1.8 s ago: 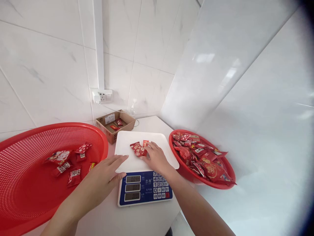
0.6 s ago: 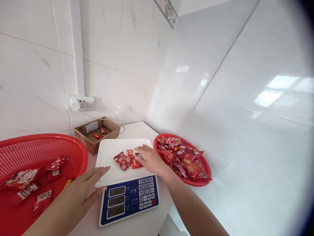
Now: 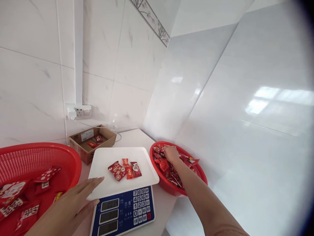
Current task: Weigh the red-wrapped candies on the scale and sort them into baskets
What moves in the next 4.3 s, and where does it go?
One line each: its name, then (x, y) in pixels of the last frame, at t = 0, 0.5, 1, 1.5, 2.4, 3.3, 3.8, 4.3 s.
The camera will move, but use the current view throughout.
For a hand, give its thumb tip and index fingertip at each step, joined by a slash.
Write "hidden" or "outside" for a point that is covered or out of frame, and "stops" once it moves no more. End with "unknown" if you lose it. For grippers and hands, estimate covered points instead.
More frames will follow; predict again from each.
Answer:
red polka-dot candy packet: hidden (142, 151) (123, 172) (123, 172) (125, 168) stops
right hand: (166, 152)/(164, 152) (149, 148)/(148, 150) (150, 171)/(147, 166) (159, 180)/(157, 175) (128, 173)/(124, 173) (163, 173)/(161, 170) (166, 169)/(164, 166) (175, 152)/(171, 151)

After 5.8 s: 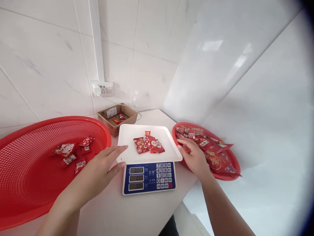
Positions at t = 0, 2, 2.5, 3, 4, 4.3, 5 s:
red plastic basket: (52, 167) hidden hidden hidden (40, 165) stops
red candy packet with round white logo: (154, 144) (154, 144) (154, 144) (154, 144) (154, 153) (151, 156) (152, 156)
right hand: (180, 145)/(177, 140) (187, 155)/(185, 151) (187, 155)/(185, 151) (187, 155)/(185, 151) (161, 156)/(154, 153) (156, 152)/(150, 149) (155, 147)/(152, 150)

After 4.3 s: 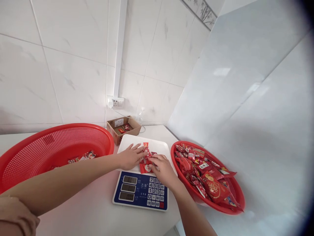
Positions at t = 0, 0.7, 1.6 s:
red polka-dot candy packet: (147, 155) (145, 152) (146, 162)
left hand: (142, 160)/(148, 153) (144, 170)/(148, 161) (147, 171)/(147, 158)
right hand: (151, 164)/(146, 161) (151, 160)/(148, 162) (151, 158)/(149, 150)

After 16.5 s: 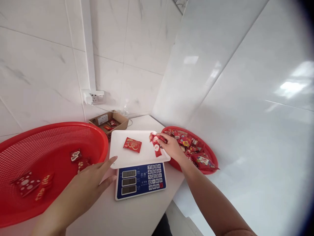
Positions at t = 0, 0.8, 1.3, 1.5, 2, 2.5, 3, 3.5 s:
red candy packet with white emblem: (158, 149) (144, 155) stops
red candy packet with white label: (154, 138) (150, 136) (146, 143) (146, 142) (139, 150) stops
left hand: (112, 173)/(115, 156) (111, 174)/(114, 156) (111, 174)/(115, 157) (111, 174)/(115, 157) (110, 175)/(115, 157) (109, 176)/(115, 158) (111, 171)/(114, 167) (110, 172)/(114, 162)
right hand: (157, 139)/(155, 136) (152, 134)/(149, 133) (150, 138)/(148, 135) (145, 143)/(147, 139) (139, 139)/(138, 130) (142, 138)/(139, 142) (167, 154)/(164, 149) (154, 156)/(150, 152)

